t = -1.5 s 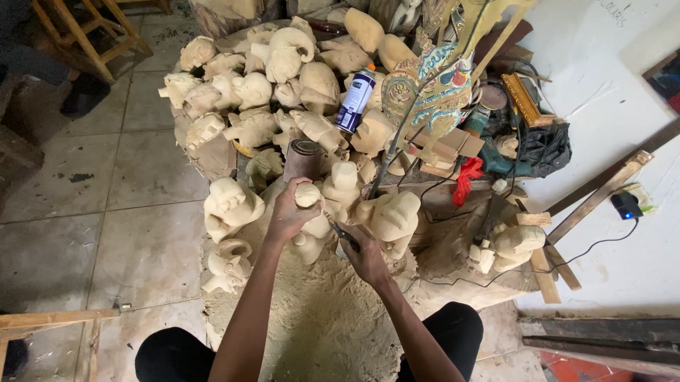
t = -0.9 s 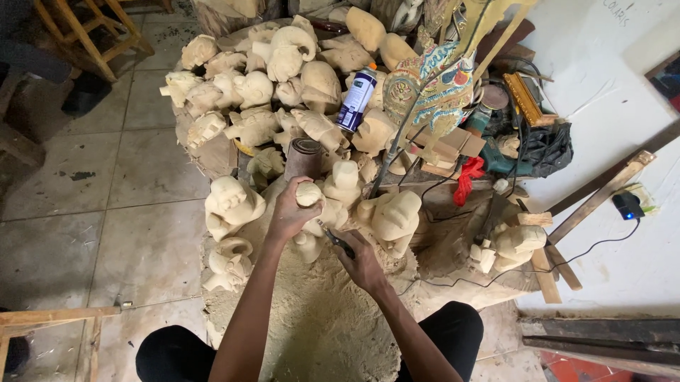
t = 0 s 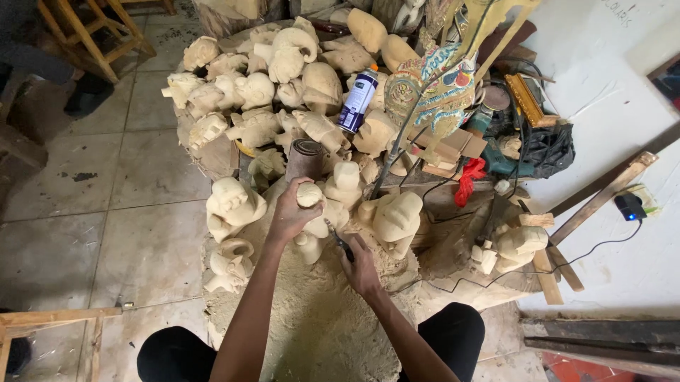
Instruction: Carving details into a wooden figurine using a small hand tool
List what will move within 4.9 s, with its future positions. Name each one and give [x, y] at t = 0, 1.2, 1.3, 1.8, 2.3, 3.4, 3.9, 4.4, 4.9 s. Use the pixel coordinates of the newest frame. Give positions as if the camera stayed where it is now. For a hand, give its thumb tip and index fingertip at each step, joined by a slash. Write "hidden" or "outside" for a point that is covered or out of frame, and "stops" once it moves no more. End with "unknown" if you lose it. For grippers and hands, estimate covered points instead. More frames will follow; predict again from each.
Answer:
small black-handled carving tool: [341, 242] [351, 230] [350, 231] [343, 229] stops
right hand: [337, 249]/[335, 240] [347, 233]/[344, 225] [346, 233]/[342, 222] [342, 233]/[336, 220] [343, 230]/[339, 217] [342, 230]/[337, 216] [341, 231]/[334, 217] [347, 230]/[341, 218] [342, 231]/[337, 219]

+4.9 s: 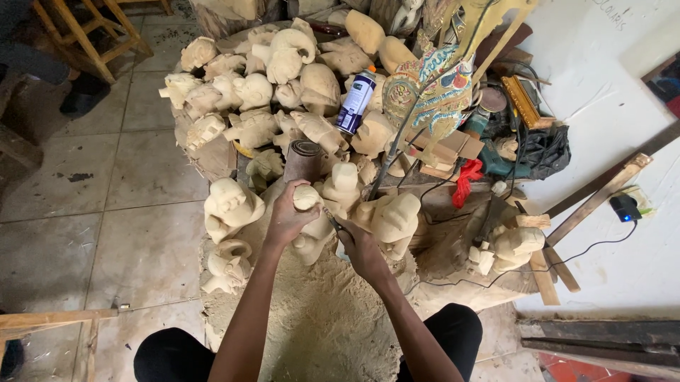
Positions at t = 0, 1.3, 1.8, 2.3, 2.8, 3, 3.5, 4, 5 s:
small black-handled carving tool: [339, 227] [336, 236] [336, 239] [338, 238] [343, 236] [345, 233] [344, 232] [341, 233] [330, 241]
right hand: [340, 232]/[335, 220] [337, 241]/[332, 226] [336, 245]/[332, 231] [337, 244]/[333, 230] [341, 241]/[336, 226] [343, 239]/[339, 226] [344, 239]/[342, 226] [339, 241]/[334, 227] [333, 249]/[330, 231]

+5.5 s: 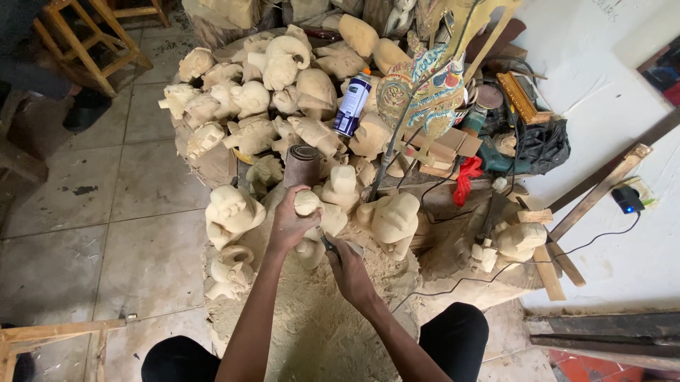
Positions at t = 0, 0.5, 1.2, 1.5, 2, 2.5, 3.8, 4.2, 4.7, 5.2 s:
small black-handled carving tool: [328, 245] [326, 247] [331, 244] [330, 244] [329, 245] [329, 245] [329, 246] [327, 246] [340, 236] [338, 243]
right hand: [329, 254]/[326, 235] [328, 255]/[323, 241] [330, 250]/[328, 238] [330, 251]/[325, 238] [329, 252]/[325, 239] [330, 251]/[323, 238] [332, 252]/[325, 239] [330, 253]/[323, 239] [338, 241]/[334, 231] [335, 247]/[332, 239]

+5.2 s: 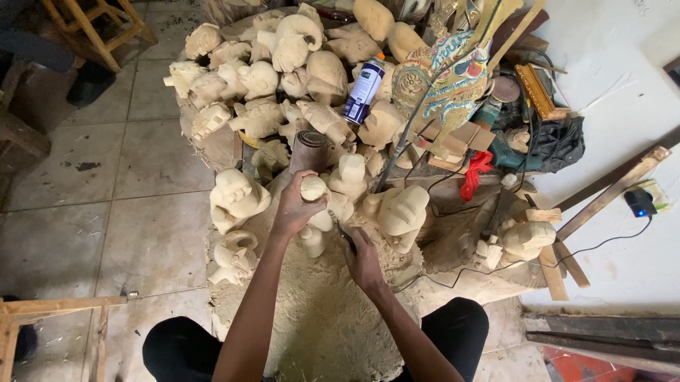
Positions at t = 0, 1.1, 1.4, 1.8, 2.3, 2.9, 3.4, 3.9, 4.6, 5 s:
small black-handled carving tool: [344, 235] [327, 235] [328, 236] [329, 236] [327, 237] [326, 236] [327, 237] [337, 233] [324, 237] [325, 240]
right hand: [342, 239]/[338, 230] [325, 241]/[322, 228] [324, 242]/[322, 227] [328, 243]/[324, 225] [324, 242]/[320, 226] [322, 241]/[319, 224] [323, 244]/[319, 229] [333, 239]/[333, 227] [320, 244]/[318, 228] [325, 248]/[320, 231]

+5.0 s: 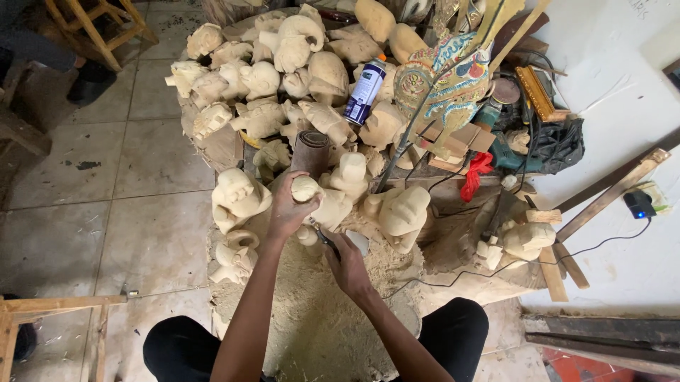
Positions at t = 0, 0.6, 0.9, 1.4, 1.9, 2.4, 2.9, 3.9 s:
small black-handled carving tool: [326, 240] [343, 227] [331, 240] [337, 234] [341, 226] [336, 234] [337, 234] [345, 227]
left hand: [319, 200]/[305, 175] [313, 198]/[298, 176] [307, 198]/[294, 176] [307, 199]/[292, 177] [306, 198]/[292, 177] [306, 199]/[292, 178] [306, 197]/[292, 177] [316, 200]/[304, 177]
right hand: [326, 247]/[322, 231] [340, 232]/[338, 222] [326, 244]/[325, 238] [332, 238]/[331, 234] [337, 233]/[337, 227] [334, 239]/[332, 226] [333, 239]/[333, 229] [340, 233]/[341, 229]

